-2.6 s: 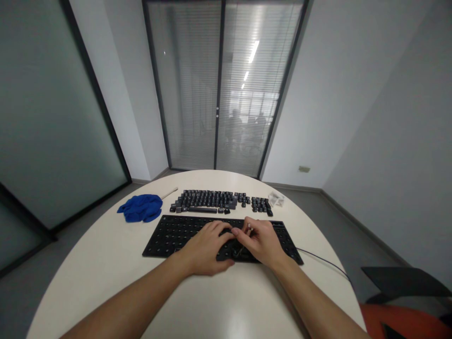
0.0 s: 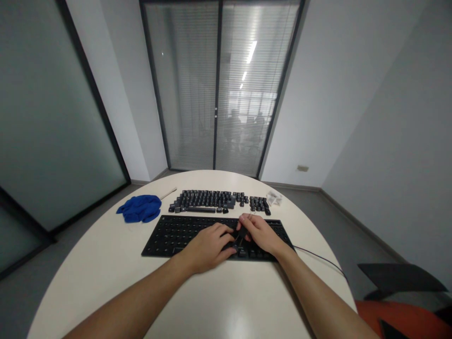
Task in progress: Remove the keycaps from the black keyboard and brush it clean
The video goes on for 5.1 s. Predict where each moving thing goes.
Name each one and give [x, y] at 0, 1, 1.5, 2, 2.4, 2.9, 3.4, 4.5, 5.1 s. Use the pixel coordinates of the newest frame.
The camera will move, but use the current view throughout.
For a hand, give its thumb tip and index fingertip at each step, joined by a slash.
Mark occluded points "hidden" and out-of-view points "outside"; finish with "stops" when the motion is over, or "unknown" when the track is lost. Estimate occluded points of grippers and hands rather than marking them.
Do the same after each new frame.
wire keycap puller: [242, 232] [244, 226] [244, 222] [243, 221] [241, 221] [242, 221] [243, 221] [244, 219] [246, 222]
black keycap: [235, 248] [234, 239] [229, 227] [229, 226] stops
left hand: [236, 252]/[237, 243] [233, 242]/[237, 242] [226, 229]/[228, 228] [226, 226]/[229, 227] [225, 224]/[227, 226] [224, 224]/[227, 225] [227, 226]/[232, 224] [230, 228]/[228, 222] [229, 227]/[232, 224]
right hand: [239, 216]/[238, 230] [235, 220]/[240, 225] [233, 228]/[234, 224] [232, 226]/[233, 223] [231, 227]/[230, 221] [232, 224]/[230, 220] [233, 223]/[232, 220] [233, 222]/[229, 223] [232, 225]/[229, 225]

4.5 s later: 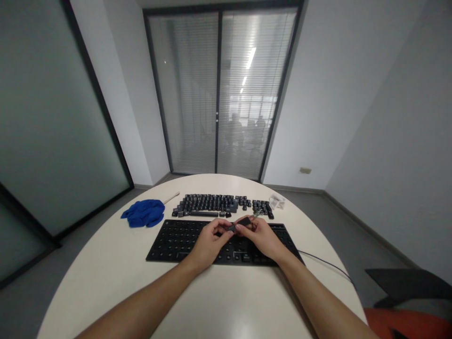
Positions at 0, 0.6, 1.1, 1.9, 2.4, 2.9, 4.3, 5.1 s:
wire keycap puller: [246, 223] [249, 226] [250, 230] [260, 221] [261, 224] [261, 225] [251, 235] [249, 239]
black keycap: [232, 228] [230, 228] [227, 227] [226, 229] [234, 217] stops
left hand: [233, 232]/[231, 227] [232, 231]/[235, 228] [231, 225]/[229, 221] [227, 232]/[229, 226] [233, 220]/[237, 216] [236, 216]/[238, 213] [241, 269]/[245, 237] [233, 266]/[244, 235]
right hand: [236, 226]/[232, 227] [235, 229]/[232, 230] [236, 235]/[232, 234] [260, 205]/[256, 223] [258, 206]/[255, 226] [259, 206]/[256, 226] [245, 218]/[251, 232] [241, 226]/[251, 239]

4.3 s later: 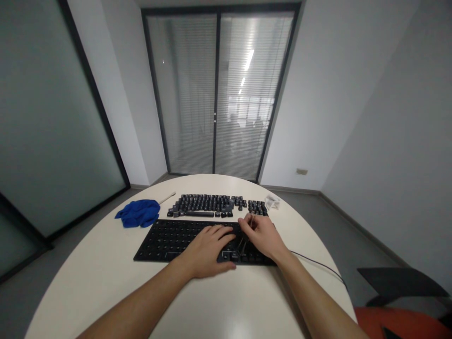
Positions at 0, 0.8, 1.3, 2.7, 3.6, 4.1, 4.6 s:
wire keycap puller: [245, 234] [243, 238] [242, 238] [240, 238] [241, 239] [244, 239] [235, 247]
black keycap: [234, 255] [234, 255] [234, 255] [234, 255] [234, 255] [234, 255] [225, 254]
right hand: [239, 218]/[245, 232] [234, 225]/[245, 238] [233, 224]/[243, 239] [233, 222]/[244, 238] [233, 228]/[244, 240] [233, 235]/[246, 242] [228, 244]/[237, 250]

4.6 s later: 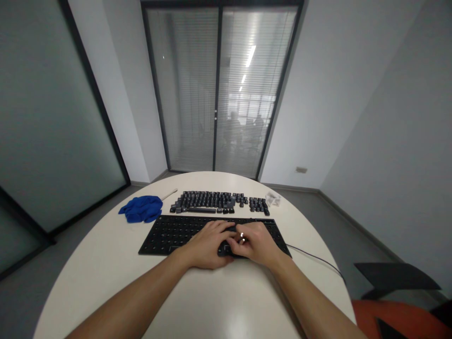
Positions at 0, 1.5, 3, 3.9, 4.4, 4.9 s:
wire keycap puller: [239, 241] [246, 233] [245, 226] [245, 220] [249, 222] [260, 216]
black keycap: [229, 248] [237, 245] [231, 233] [232, 227] [227, 226] [226, 224]
left hand: [230, 261]/[239, 236] [236, 251]/[241, 239] [228, 231]/[229, 233] [229, 231]/[233, 226] [226, 229]/[231, 224] [228, 227]/[231, 222]
right hand: [232, 238]/[241, 244] [242, 215]/[245, 228] [235, 225]/[237, 226] [235, 220]/[238, 218] [244, 211]/[243, 221] [261, 201]/[253, 212]

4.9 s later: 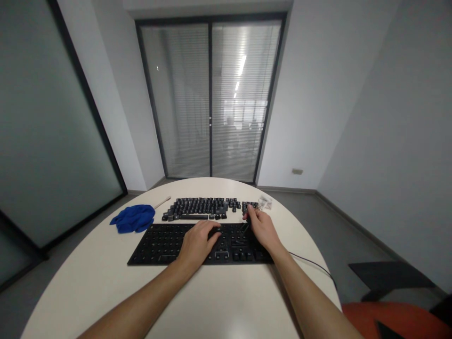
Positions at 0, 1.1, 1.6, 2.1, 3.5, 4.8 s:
black keyboard: [208, 244] [208, 244] [208, 244] [208, 244] [199, 242] [198, 242]
wire keycap puller: [249, 220] [249, 223] [249, 223] [249, 222] [234, 237] [230, 242]
black keycap: [216, 230] [231, 215] stops
left hand: [218, 232]/[220, 228] [231, 216]/[231, 213] [229, 216]/[229, 214] [235, 237]/[236, 228] [222, 263]/[225, 236] [222, 264]/[225, 239]
right hand: [248, 205]/[242, 217] [250, 204]/[243, 217] [250, 205]/[243, 218] [248, 205]/[244, 218] [228, 219]/[235, 237] [228, 221]/[228, 241]

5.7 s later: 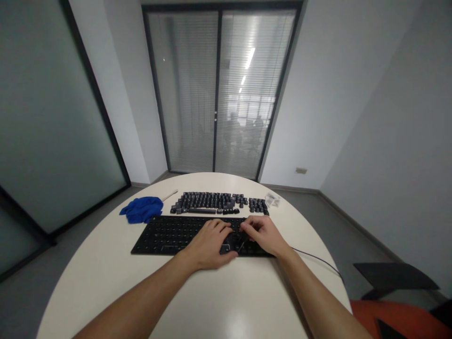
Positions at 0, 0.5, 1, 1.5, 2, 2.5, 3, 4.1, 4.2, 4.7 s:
wire keycap puller: [246, 235] [247, 233] [248, 232] [246, 230] [244, 228] [245, 224] [246, 224] [258, 214] stops
black keycap: [239, 248] [239, 244] [238, 244] [237, 241] [234, 234] [232, 229] [225, 225] [226, 228] stops
left hand: [235, 255]/[236, 233] [237, 254]/[239, 239] [238, 245]/[239, 242] [235, 241]/[238, 242] [232, 235]/[235, 235] [229, 229]/[233, 229] [225, 223]/[229, 222] [227, 232]/[232, 225] stops
right hand: [241, 223]/[242, 233] [244, 223]/[243, 232] [243, 220]/[244, 228] [243, 219]/[243, 228] [242, 219]/[243, 227] [240, 215]/[243, 224] [239, 216]/[242, 226] [250, 208]/[247, 207] stops

